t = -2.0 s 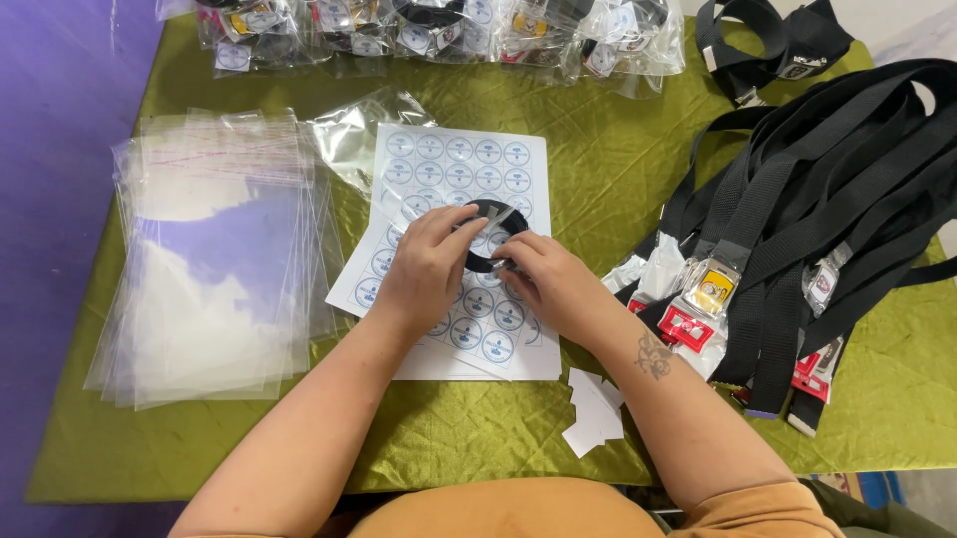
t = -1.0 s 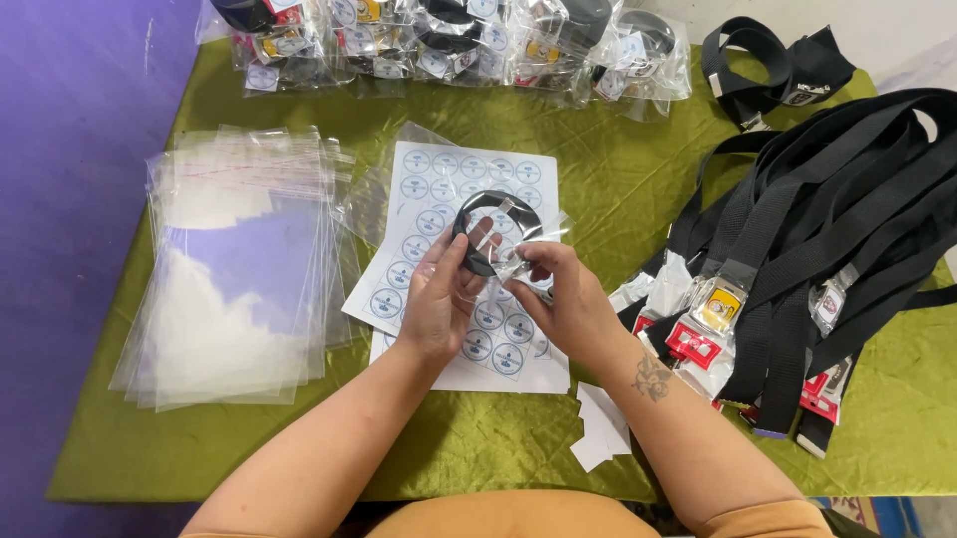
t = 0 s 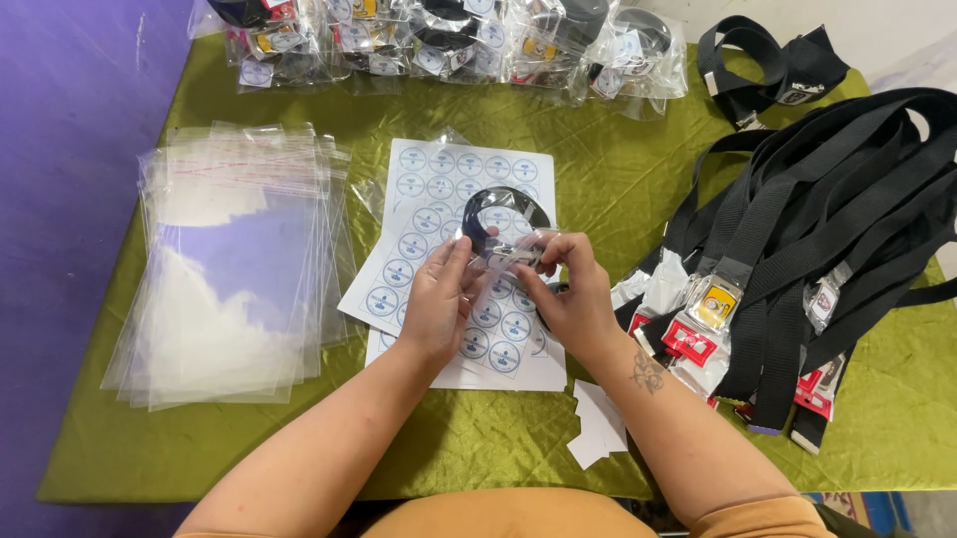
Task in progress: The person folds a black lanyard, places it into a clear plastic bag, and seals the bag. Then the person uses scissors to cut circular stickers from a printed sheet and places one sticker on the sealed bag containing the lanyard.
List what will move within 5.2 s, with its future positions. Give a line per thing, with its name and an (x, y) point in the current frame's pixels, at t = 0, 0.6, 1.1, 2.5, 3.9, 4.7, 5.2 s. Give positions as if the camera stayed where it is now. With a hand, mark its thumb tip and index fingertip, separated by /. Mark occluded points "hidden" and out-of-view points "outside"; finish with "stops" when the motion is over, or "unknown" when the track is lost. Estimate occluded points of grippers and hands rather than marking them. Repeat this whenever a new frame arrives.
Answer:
clear plastic bag with coiled black lanyard: (498, 233) (500, 233) (501, 231) (503, 235) (589, 193) (604, 197) (604, 197)
black-handled scissors: (545, 302) (545, 302) (545, 302) (545, 302) (545, 302) (550, 301) (579, 269)
trimmed sheet of round blue stickers: (446, 288) (446, 288) (446, 288) (446, 288) (466, 295) (464, 292) (457, 287)
left hand: (468, 235)/(486, 231) (531, 285)/(527, 276) (465, 234)/(481, 220) (489, 260)/(495, 246) (445, 272)/(405, 219) (441, 275)/(377, 230) (386, 226)/(388, 188)
right hand: (514, 265)/(546, 262) (510, 275)/(505, 244) (505, 272)/(499, 248) (497, 269)/(489, 238) (654, 245)/(640, 243) (568, 322)/(575, 304) (589, 282)/(578, 261)

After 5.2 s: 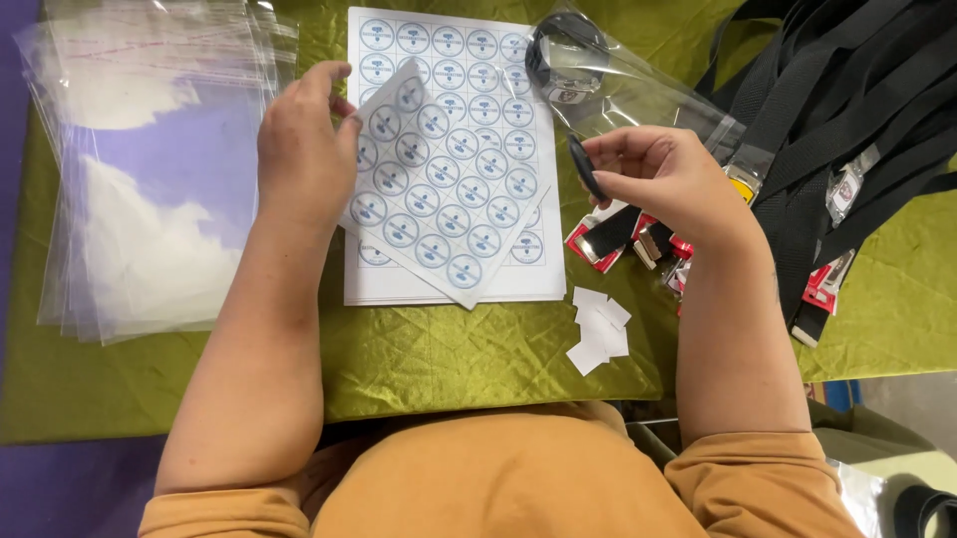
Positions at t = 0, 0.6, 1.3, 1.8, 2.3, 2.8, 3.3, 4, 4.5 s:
black-handled scissors: (583, 161) (586, 108) (607, 124) (588, 135) (507, 190) stops
trimmed sheet of round blue stickers: (438, 182) (451, 95) (463, 90) (405, 40) outside (356, 2) stops
left hand: (349, 122)/(345, 71) (372, 59)/outside (415, 154)/(422, 144) (373, 123)/(370, 97) (321, 80)/(306, 42) (334, 85)/(322, 43) (340, 87)/(333, 50) stops
right hand: (592, 179)/(579, 155) (552, 135)/(574, 118) (559, 137)/(578, 125) (543, 151)/(554, 144) (509, 205)/(485, 214) (506, 206)/(485, 208) (503, 206)/(488, 212) (500, 206)/(490, 216) (498, 205)/(495, 218)

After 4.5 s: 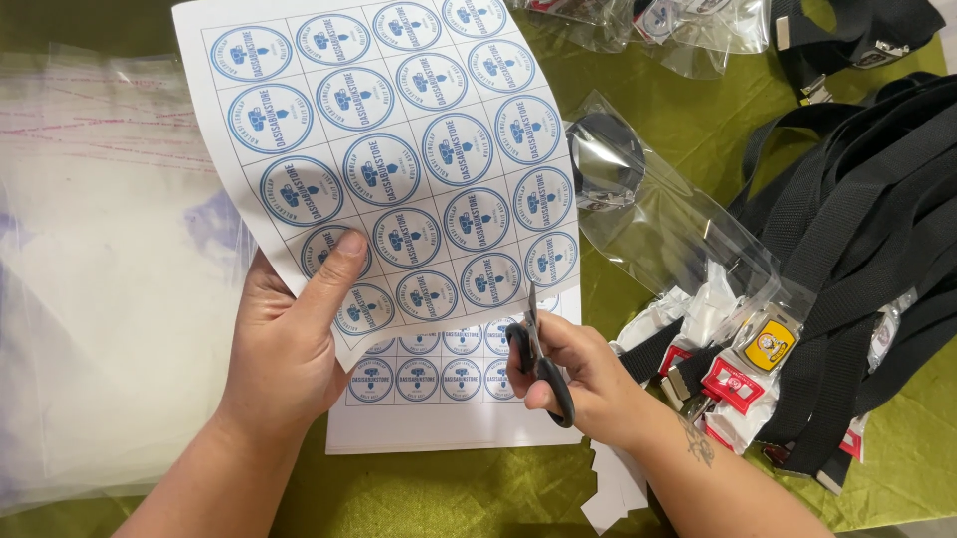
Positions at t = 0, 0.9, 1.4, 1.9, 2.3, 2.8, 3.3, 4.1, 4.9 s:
trimmed sheet of round blue stickers: (393, 164) (394, 167) (401, 163) (406, 165) (415, 178) (422, 182) (428, 191) (435, 189) (448, 197)
left hand: (354, 242)/(347, 184) (353, 242)/(348, 184) (356, 244)/(351, 190) (358, 246)/(362, 195) (370, 254)/(373, 200) (375, 260)/(375, 207) (382, 268)/(385, 215) (385, 264)/(387, 209) (397, 274)/(398, 219)
right hand: (536, 397)/(520, 373) (518, 377)/(522, 368) (517, 380)/(528, 371) (518, 375)/(526, 369) (520, 380)/(526, 373) (521, 378)/(527, 369) (523, 379)/(531, 366) (523, 369)/(549, 363) (532, 369)/(545, 355)

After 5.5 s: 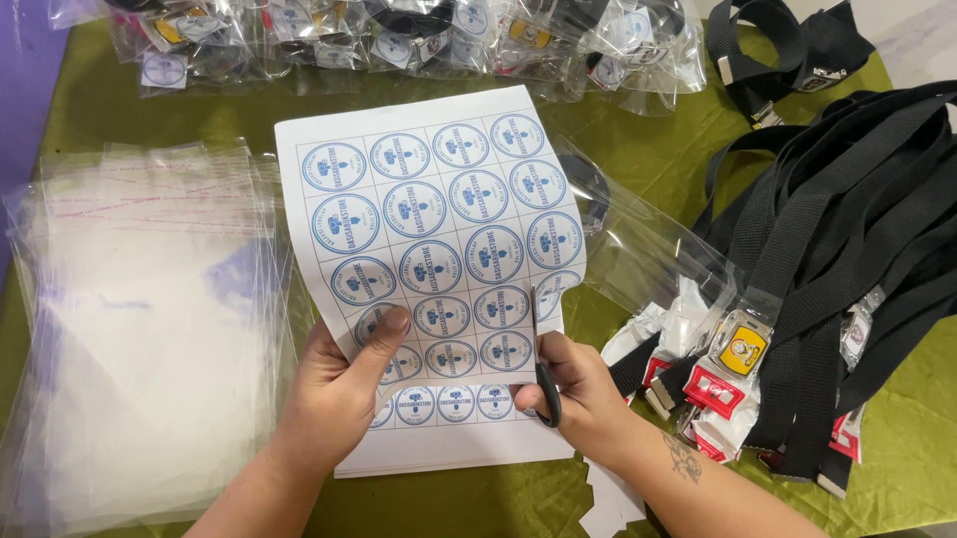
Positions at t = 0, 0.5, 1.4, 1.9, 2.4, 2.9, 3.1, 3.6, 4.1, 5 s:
black-handled scissors: (541, 366) (539, 368) (542, 364) (545, 363) (548, 363) (550, 364) (553, 365) (556, 364) stops
trimmed sheet of round blue stickers: (440, 244) (437, 239) (448, 243) (452, 243) (456, 243) (459, 247) (462, 244) (467, 249) (472, 251) (478, 260)
left hand: (399, 318)/(397, 265) (397, 316)/(404, 270) (410, 323)/(418, 271) (414, 329)/(419, 276) (422, 333)/(434, 285) (424, 334)/(436, 284) (427, 334)/(441, 288) (430, 339)/(447, 292) (434, 343)/(450, 292) (438, 346)/(461, 295)
right hand: (525, 392)/(546, 381) (527, 399)/(529, 384) (529, 396)/(537, 379) (535, 393)/(529, 373) (537, 392)/(528, 370) (540, 391)/(511, 360) (541, 392)/(506, 354) (546, 392)/(510, 359) (547, 390)/(519, 368) (537, 378)/(537, 375)

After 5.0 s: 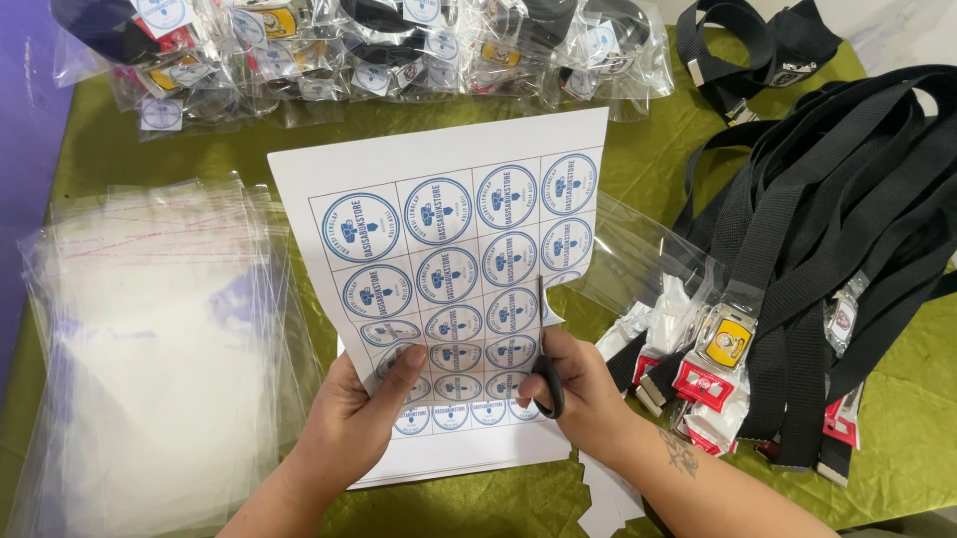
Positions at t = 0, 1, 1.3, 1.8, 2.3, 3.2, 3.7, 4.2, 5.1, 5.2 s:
black-handled scissors: (544, 360) (549, 358) (551, 358) (555, 358) (558, 359) (533, 383) (519, 389) stops
trimmed sheet of round blue stickers: (453, 269) (460, 274) (466, 278) (473, 282) (477, 286) (457, 307) (402, 349) (413, 331) (417, 342) (418, 342)
left hand: (418, 353)/(440, 304) (421, 355)/(439, 306) (424, 358)/(444, 308) (429, 359)/(448, 312) (430, 362)/(449, 316) (392, 309)/(328, 170) (384, 247)/(371, 262) (388, 247)/(376, 253) (401, 262)/(390, 257) (401, 262)/(390, 257)
right hand: (521, 379)/(525, 377) (535, 384)/(508, 341) (538, 386)/(509, 335) (542, 385)/(506, 329) (546, 383)/(504, 323) (527, 415)/(486, 367) (515, 416)/(521, 408) stops

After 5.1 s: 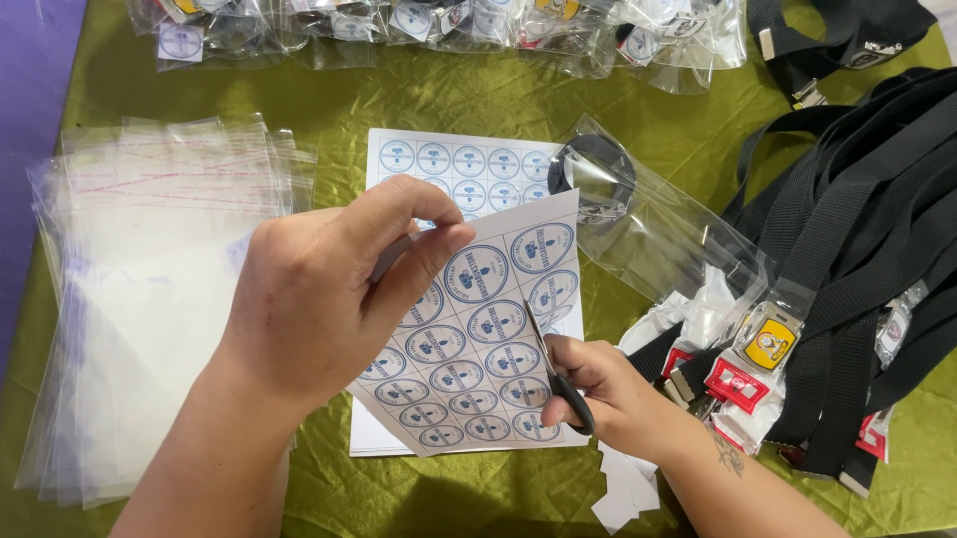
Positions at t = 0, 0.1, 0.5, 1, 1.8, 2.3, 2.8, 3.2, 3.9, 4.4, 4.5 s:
trimmed sheet of round blue stickers: (470, 329) (470, 329) (474, 337) (480, 342) (480, 347) (482, 353) (487, 357) (488, 358) (490, 363) stops
left hand: (458, 238)/(444, 230) (458, 238)/(444, 230) (467, 246)/(449, 242) (476, 258)/(462, 251) (479, 265)/(468, 258) (488, 273)/(476, 265) (494, 276)/(482, 269) (499, 280)/(486, 271) (503, 286)/(493, 280) (510, 291)/(496, 288) (510, 292)/(496, 286)
right hand: (551, 410)/(553, 389) (546, 408)/(556, 392) (550, 407)/(547, 389) (549, 410)/(537, 388) (550, 412)/(529, 381) (552, 412)/(541, 387) (552, 412)/(526, 374) (556, 414)/(525, 371) (554, 409)/(532, 376) stops

